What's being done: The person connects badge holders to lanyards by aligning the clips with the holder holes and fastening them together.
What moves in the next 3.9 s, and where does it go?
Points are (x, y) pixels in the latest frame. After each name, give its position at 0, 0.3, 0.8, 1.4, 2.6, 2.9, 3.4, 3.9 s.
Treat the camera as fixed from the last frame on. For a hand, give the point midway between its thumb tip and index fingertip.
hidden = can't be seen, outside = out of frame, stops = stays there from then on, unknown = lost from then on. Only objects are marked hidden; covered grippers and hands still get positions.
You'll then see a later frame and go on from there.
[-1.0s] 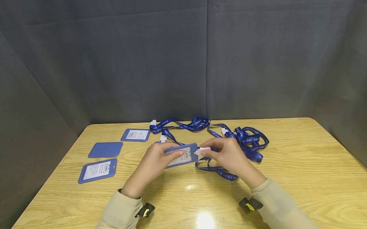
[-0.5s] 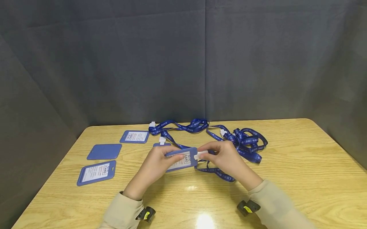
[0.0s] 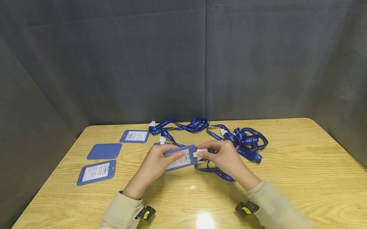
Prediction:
blue lanyard with white clip: (202, 153) (203, 150) (206, 141) (200, 134) (185, 136) (185, 139) stops
right hand: (198, 149) (199, 146) (204, 137) (217, 126) (215, 129) (214, 130) stops

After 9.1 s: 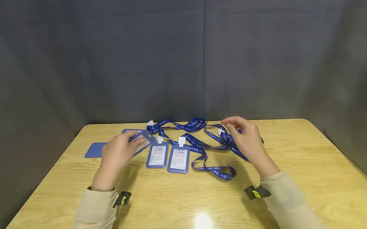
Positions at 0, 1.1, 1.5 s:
right hand: (223, 123) (215, 125) (217, 131)

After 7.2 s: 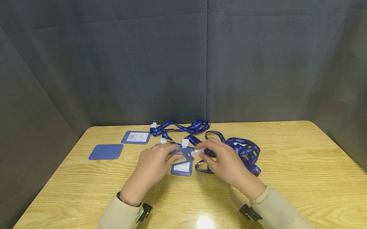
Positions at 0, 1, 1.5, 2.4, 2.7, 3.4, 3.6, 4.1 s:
blue badge holder: (179, 156) (182, 156) (183, 157) (183, 157) (183, 157) (176, 145) (174, 143) hidden
blue lanyard with white clip: (199, 152) (199, 152) (199, 153) (199, 151) (199, 150) (190, 132) (187, 127) hidden
left hand: (183, 151) (184, 153) (184, 154) (185, 151) (186, 150) (178, 137) (177, 133) unknown
right hand: (198, 150) (197, 151) (196, 153) (195, 149) (196, 147) (230, 122) (233, 120) unknown

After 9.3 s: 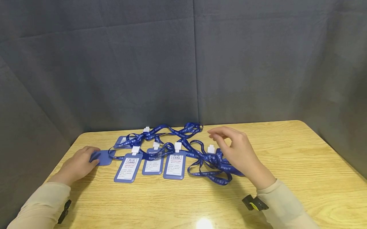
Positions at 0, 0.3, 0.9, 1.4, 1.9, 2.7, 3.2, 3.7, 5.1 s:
blue badge holder: (101, 158) (100, 158) (100, 160) (101, 158) (95, 155) (100, 147) (101, 158) (102, 159) (131, 145)
left hand: (106, 153) (102, 156) (102, 158) (103, 159) (94, 157) (98, 144) (104, 150) (113, 155) (136, 135)
right hand: (211, 133) (212, 133) (209, 135) (207, 138) stops

